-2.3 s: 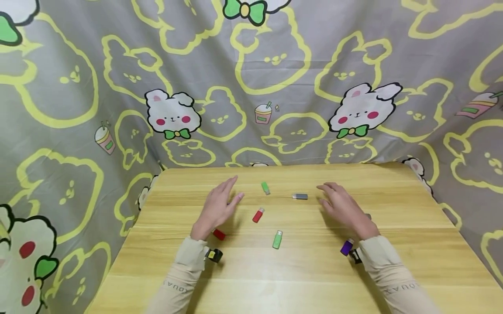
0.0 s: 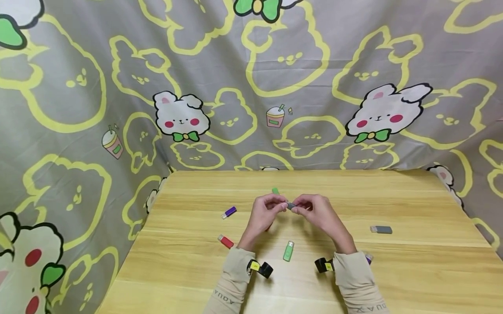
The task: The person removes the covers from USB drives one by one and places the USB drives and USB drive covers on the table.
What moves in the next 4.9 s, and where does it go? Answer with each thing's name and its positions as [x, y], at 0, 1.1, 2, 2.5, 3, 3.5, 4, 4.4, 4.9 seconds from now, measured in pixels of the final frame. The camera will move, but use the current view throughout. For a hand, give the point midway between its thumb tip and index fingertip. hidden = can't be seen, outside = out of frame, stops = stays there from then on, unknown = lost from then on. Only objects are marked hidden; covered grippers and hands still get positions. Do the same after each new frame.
gray USB drive: [292, 206] [301, 201] [305, 194] stops
clear USB cover: [287, 205] [275, 201] [279, 198] [296, 195] [297, 195] [298, 196] hidden hidden hidden
left hand: [288, 204] [275, 201] [281, 199] [297, 196] [299, 194] [270, 184] [248, 189] [246, 191] [251, 190]
right hand: [294, 208] [303, 202] [309, 195] [332, 196] [337, 203] [307, 191] [276, 190] [275, 195] [270, 186]

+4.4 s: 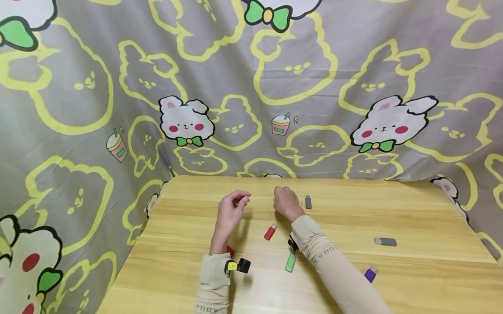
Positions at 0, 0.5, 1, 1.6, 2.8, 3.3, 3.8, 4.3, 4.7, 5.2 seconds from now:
green USB drive: [278, 195] [277, 192] [287, 203] [284, 205] [284, 210] [284, 211] [294, 209] [299, 197] [289, 201] [287, 199]
clear USB cover: hidden hidden [281, 203] [280, 205] [279, 209] [279, 210] [271, 207] [263, 204] [264, 206] [266, 209]
left hand: [250, 198] [254, 197] [274, 203] [281, 205] [280, 209] [280, 210] unknown
right hand: [279, 202] [273, 194] [291, 202] [288, 206] [286, 212] [287, 213] [297, 212] [299, 196] [290, 199] [291, 201]

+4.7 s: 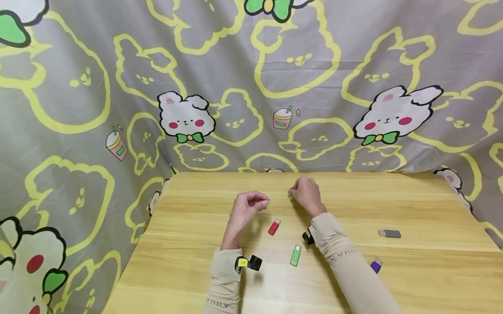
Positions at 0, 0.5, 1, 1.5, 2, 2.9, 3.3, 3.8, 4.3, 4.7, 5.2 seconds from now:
gray USB drive: [392, 234] [392, 234] [392, 234] [392, 234] [391, 233] [390, 232] [386, 230] [354, 209] [319, 212] [313, 214] [314, 215]
clear USB cover: [267, 202] [269, 205] [275, 197] [282, 197] stops
clear USB cover: [382, 233] [382, 233] [382, 233] hidden hidden [384, 231] [380, 227] [350, 207] [314, 210] [309, 213] [309, 214]
left hand: [269, 203] [271, 204] [277, 199] [283, 196] [279, 189] [268, 196] [269, 197] [280, 200] [307, 211] [310, 213] [310, 214]
right hand: [293, 194] [294, 196] [300, 191] [334, 202] [358, 200] [394, 235] [390, 232] [358, 212] [324, 215] [316, 218] [318, 219]

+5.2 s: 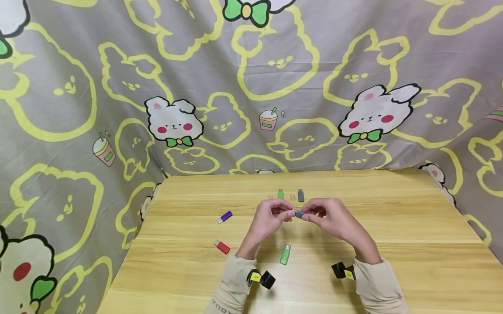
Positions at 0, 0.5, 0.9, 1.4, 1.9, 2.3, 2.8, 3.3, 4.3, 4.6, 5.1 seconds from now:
gray USB drive: [299, 214] [315, 205] [281, 199] [258, 193] [255, 195] [259, 193] stops
purple USB drive: [360, 264] [360, 264] [360, 264] [360, 264] [360, 264] [360, 264] [360, 264] [360, 264] [336, 233] [315, 205] [291, 202]
clear USB cover: [294, 213] [273, 200] [244, 196] [243, 199] [241, 200] [242, 197] [249, 195] stops
clear USB cover: [365, 257] [365, 257] [365, 257] [365, 257] [365, 257] [365, 257] [365, 257] [365, 257] [325, 224] [313, 215] [283, 204]
left hand: [296, 212] [272, 200] [247, 194] [245, 198] [243, 199] [244, 196] [250, 195] [248, 189] [252, 199] [260, 201] [279, 204]
right hand: [303, 217] [317, 208] [281, 199] [262, 193] [260, 191] [274, 187] [313, 209] [344, 231] [334, 236] [311, 207] [290, 203]

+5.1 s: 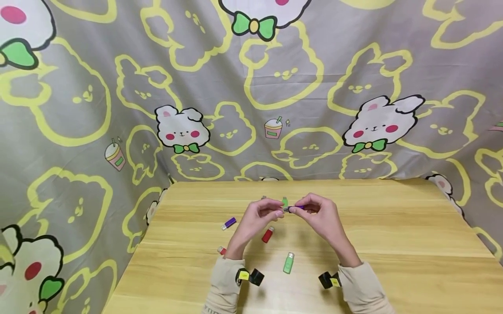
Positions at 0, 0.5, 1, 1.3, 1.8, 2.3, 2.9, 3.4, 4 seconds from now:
purple USB drive: [296, 208] [290, 212] [289, 213] [289, 213] [290, 213] [289, 213] [291, 214] [316, 196] [327, 202]
clear USB cover: [287, 210] [284, 211] [283, 212] [283, 213] [283, 212] [283, 212] [272, 207] [274, 208] [306, 204]
left hand: [283, 211] [285, 212] [283, 212] [283, 212] [282, 212] [283, 212] [273, 209] [276, 209] [306, 204]
right hand: [294, 209] [291, 213] [290, 215] [290, 215] [290, 215] [291, 215] [294, 216] [317, 198] [330, 201]

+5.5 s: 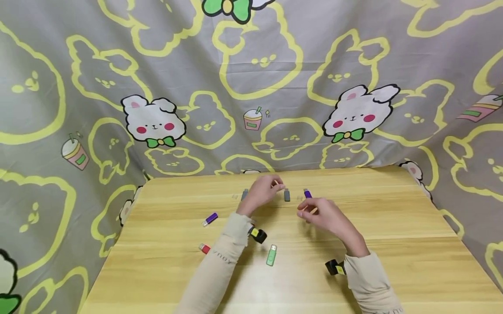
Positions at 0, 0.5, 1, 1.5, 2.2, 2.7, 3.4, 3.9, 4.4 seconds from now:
green USB drive: [271, 256] [271, 256] [270, 239] [269, 222] [266, 216] [266, 217] [293, 203] [314, 212] [314, 214]
clear USB cover: [273, 248] hidden hidden hidden [261, 215] [260, 215] [251, 207] [268, 214] [289, 217]
left hand: [284, 188] [237, 199] [231, 209] [239, 209] [262, 214] [262, 215] [252, 208] [271, 216] [292, 219]
right hand: [298, 213] [270, 248] [265, 248] [267, 224] [266, 218] [266, 219] [294, 204] [316, 209] [318, 215]

